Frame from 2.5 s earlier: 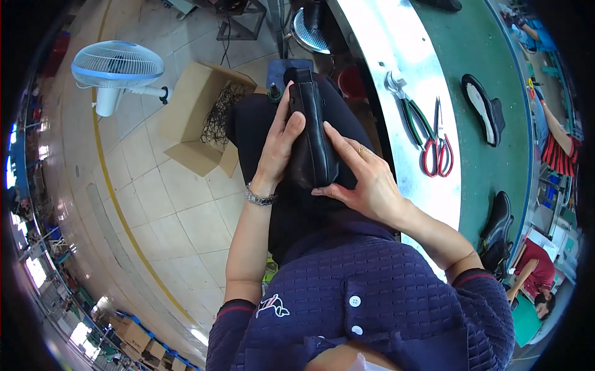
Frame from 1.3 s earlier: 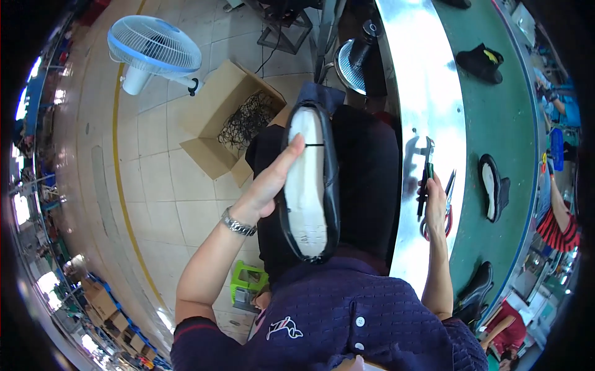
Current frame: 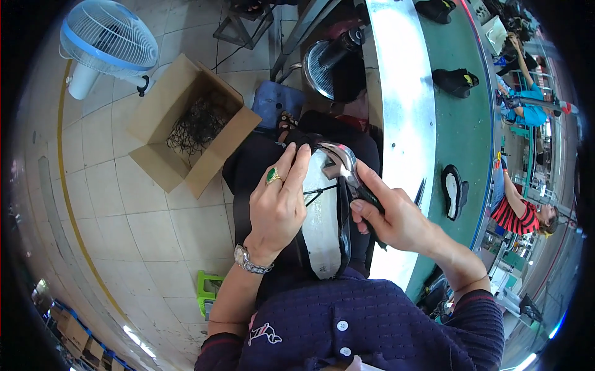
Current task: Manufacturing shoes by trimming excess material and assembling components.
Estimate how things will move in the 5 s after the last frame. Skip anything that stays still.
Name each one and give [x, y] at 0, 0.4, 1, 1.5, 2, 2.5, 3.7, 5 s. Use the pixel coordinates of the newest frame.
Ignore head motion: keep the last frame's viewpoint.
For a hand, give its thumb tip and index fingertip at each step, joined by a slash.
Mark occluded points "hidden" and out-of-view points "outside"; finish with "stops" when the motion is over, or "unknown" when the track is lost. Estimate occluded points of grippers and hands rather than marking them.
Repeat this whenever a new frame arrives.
black ankle boot with white insole: [323, 209] [317, 212] [315, 217] [318, 216] [317, 213] [324, 220] [286, 195] [304, 203]
green-handled lasting pliers: [353, 184] [392, 144] [345, 187] [367, 147] [406, 214] [387, 243] [394, 233] [411, 190]
red-handled scissors: [419, 195] [419, 195] [419, 195] [419, 195] [419, 195] [419, 195] [419, 195] [364, 261]
left hand: [293, 177]/[305, 147] [286, 174]/[303, 148] [285, 168]/[299, 147] [291, 165]/[293, 150] [331, 239]/[312, 193] [315, 272]/[289, 180] [302, 246]/[274, 197] [278, 202]/[274, 196]
right hand: [358, 205]/[353, 157] [388, 178]/[392, 109] [354, 193]/[345, 137] [344, 179]/[342, 119] [372, 218]/[373, 175] [341, 272]/[349, 225] [361, 239]/[379, 194] [361, 270]/[336, 271]

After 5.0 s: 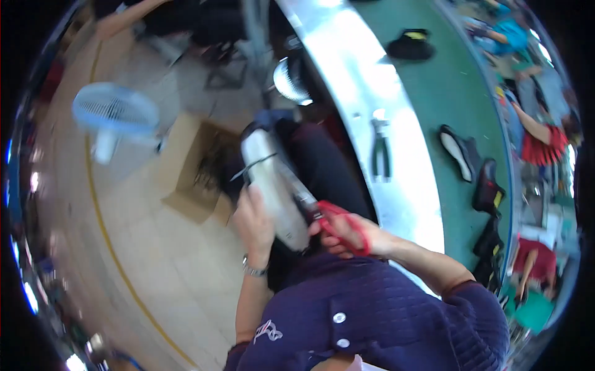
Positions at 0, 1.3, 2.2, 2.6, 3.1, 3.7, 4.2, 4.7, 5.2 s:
black ankle boot with white insole: [276, 188] [288, 195] [297, 119] [266, 106] [276, 109] [278, 109] [272, 106] [287, 108] [299, 122]
green-handled lasting pliers: [380, 144] [380, 144] [377, 165] [372, 171] [375, 163] [379, 147] [375, 144] [359, 104] [332, 107]
red-handled scissors: [325, 215] [407, 188] [410, 193] stops
left hand: [248, 191]/[252, 191] [131, 233]/[126, 214] [293, 127]/[289, 102] [255, 89]/[254, 79] [280, 83]/[275, 75] [267, 90]/[282, 75] [272, 76]/[274, 72] [297, 92]/[279, 72] [312, 142]/[288, 93]
right hand: [324, 223]/[310, 235] [398, 189]/[406, 186] [359, 158]/[362, 148] [352, 170]/[351, 152] [352, 165]/[352, 149] [351, 148]/[349, 132] [348, 148]/[345, 132] [344, 133]/[336, 94] [334, 133]/[317, 103]

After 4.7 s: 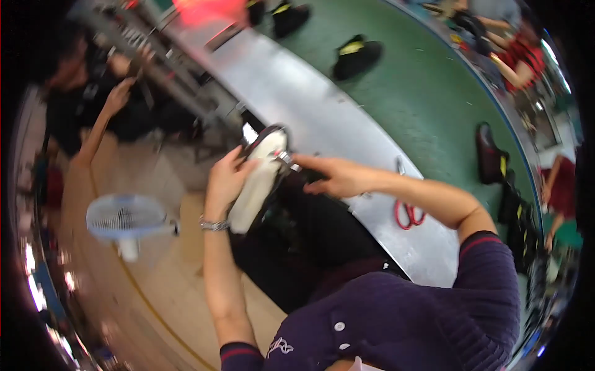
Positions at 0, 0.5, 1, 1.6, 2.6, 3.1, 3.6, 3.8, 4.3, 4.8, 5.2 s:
black ankle boot with white insole: [259, 180] [272, 192] [270, 191] [268, 194] [270, 190] [273, 184] [287, 179] [272, 193] stops
green-handled lasting pliers: [305, 169] [290, 177] [292, 169] [284, 151] [274, 178] [293, 203] [287, 205] [276, 187] [275, 194] [271, 202] [260, 208]
left hand: [260, 164]/[240, 148] [292, 202]/[250, 173] [291, 200]/[264, 178] [290, 198]/[265, 179] [288, 200]/[266, 186] [251, 205]/[245, 188] [278, 216]/[254, 192] [280, 212]/[257, 194] [279, 209]/[262, 196] [278, 214]/[254, 200] [269, 228]/[241, 211]
right hand: [312, 188]/[292, 155] [305, 190]/[280, 168] [306, 174]/[275, 150] [298, 167]/[282, 141] [297, 192]/[264, 165] [288, 212]/[271, 191] [300, 217]/[283, 196] [292, 199]/[265, 174] [291, 198]/[260, 174] [286, 206]/[257, 180] [274, 214]/[246, 187]

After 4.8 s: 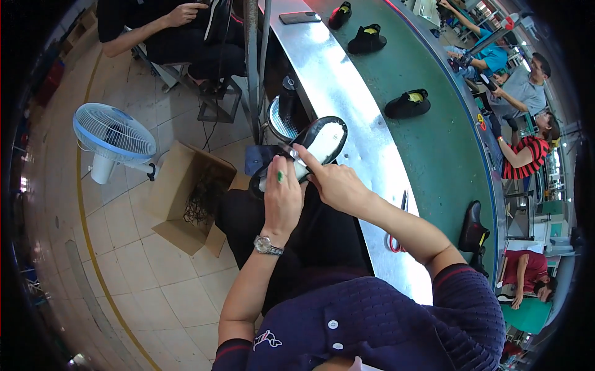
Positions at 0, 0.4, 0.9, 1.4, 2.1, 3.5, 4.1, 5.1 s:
black ankle boot with white insole: [302, 160] [302, 160] [303, 186] [267, 224] [276, 221] [274, 221] [278, 220] [279, 216]
green-handled lasting pliers: [305, 165] [294, 165] [342, 172] [279, 232] [287, 242] [266, 219] [291, 239] [264, 255]
left hand: [297, 183]/[285, 158] [280, 193]/[267, 163] [290, 217]/[245, 175] [247, 237]/[249, 235] [253, 222]/[263, 204] [275, 237]/[257, 198] [251, 237]/[263, 213] [281, 245]/[266, 213]
right hand: [314, 176]/[301, 140] [301, 179]/[289, 140] [342, 181]/[331, 153] [299, 244]/[277, 218] [307, 248]/[274, 232] [289, 225]/[253, 205] [317, 235]/[271, 254] [290, 248]/[249, 238]

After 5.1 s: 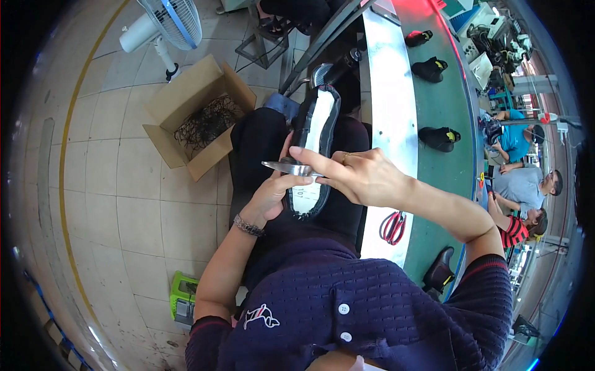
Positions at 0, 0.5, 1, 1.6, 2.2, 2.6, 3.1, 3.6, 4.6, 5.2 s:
black ankle boot with white insole: [313, 151] [311, 152] [313, 152] [313, 151] [316, 156] [378, 122] [410, 164] [415, 165] [436, 245] [438, 235]
green-handled lasting pliers: [305, 171] [320, 163] [321, 193] [300, 200] [370, 177] [388, 194] [402, 199] stops
black ankle boot with white insole: [439, 138] [439, 138] [439, 138] [439, 138] [439, 138] [439, 138] [439, 138] [439, 138] [439, 138] [441, 155]
left hand: [306, 178]/[297, 145] [288, 170]/[291, 145] [293, 170]/[289, 148] [311, 213]/[311, 196] [319, 157]/[312, 141] [357, 178]/[359, 101] [374, 176]/[407, 135] [415, 138]/[415, 104] [386, 156]/[386, 148] [346, 139]/[348, 128]
right hand: [326, 180]/[297, 147] [346, 177]/[311, 154] [348, 203]/[311, 180] [328, 210]/[287, 193] [357, 195]/[375, 159] [381, 203]/[393, 187] [412, 206]/[410, 179] [382, 226]/[400, 195] [439, 240]/[446, 242] [442, 147]/[442, 152]

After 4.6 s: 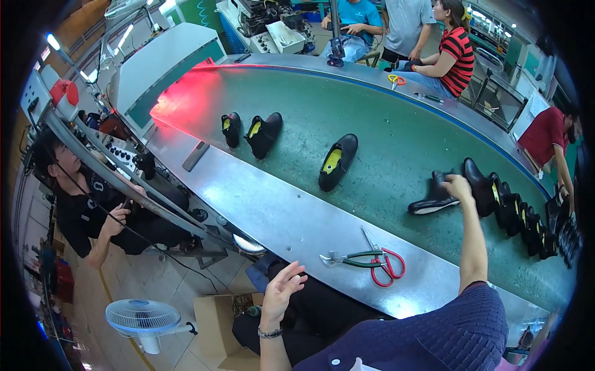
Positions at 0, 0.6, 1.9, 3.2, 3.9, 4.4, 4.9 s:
green-handled lasting pliers: [353, 260] [353, 260] [348, 255] [261, 311] [237, 308] [232, 308] [338, 244]
black ankle boot with white insole: [337, 162] [337, 167] [268, 351] [278, 332] [282, 331] [281, 332] [278, 337]
left hand: [297, 278]/[296, 263] [266, 311]/[263, 297] [255, 362]/[264, 352] [235, 322]/[230, 315] [240, 323]/[234, 314] [236, 321]/[227, 315] [237, 330]/[233, 316]
right hand: [436, 184]/[442, 171] [325, 170]/[332, 168] [352, 259]/[345, 245] [269, 319]/[249, 301] [251, 310]/[218, 298] [248, 316]/[216, 304] [338, 263]/[335, 239]

